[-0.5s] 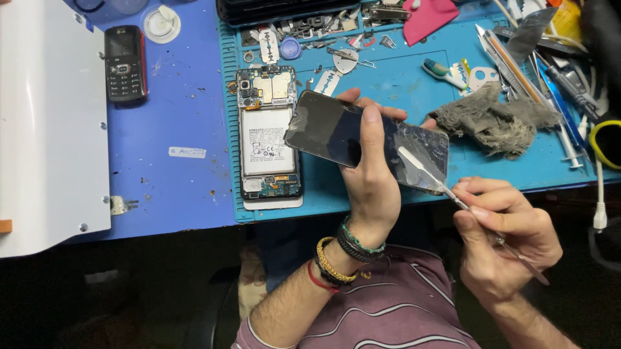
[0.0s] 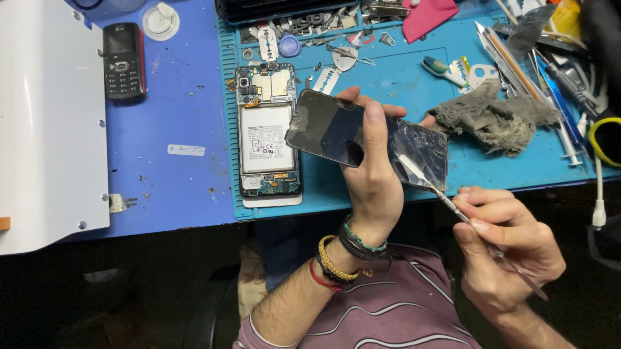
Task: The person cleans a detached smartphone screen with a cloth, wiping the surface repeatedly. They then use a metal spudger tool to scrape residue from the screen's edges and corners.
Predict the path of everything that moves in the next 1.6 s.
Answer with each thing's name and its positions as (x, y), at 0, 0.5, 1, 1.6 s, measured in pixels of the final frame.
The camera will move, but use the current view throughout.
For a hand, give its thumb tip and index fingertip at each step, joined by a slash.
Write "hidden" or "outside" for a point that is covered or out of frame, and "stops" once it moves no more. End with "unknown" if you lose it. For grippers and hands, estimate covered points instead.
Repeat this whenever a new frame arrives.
metal spudger tool: (471, 225) (466, 231) (475, 239) (474, 245)
left hand: (377, 114)/(359, 87) (369, 112)/(358, 89) (361, 115)/(354, 91) (380, 118)/(355, 94)
right hand: (456, 230)/(487, 232) (452, 236)/(478, 238) (462, 241)/(486, 244) (459, 247)/(480, 252)

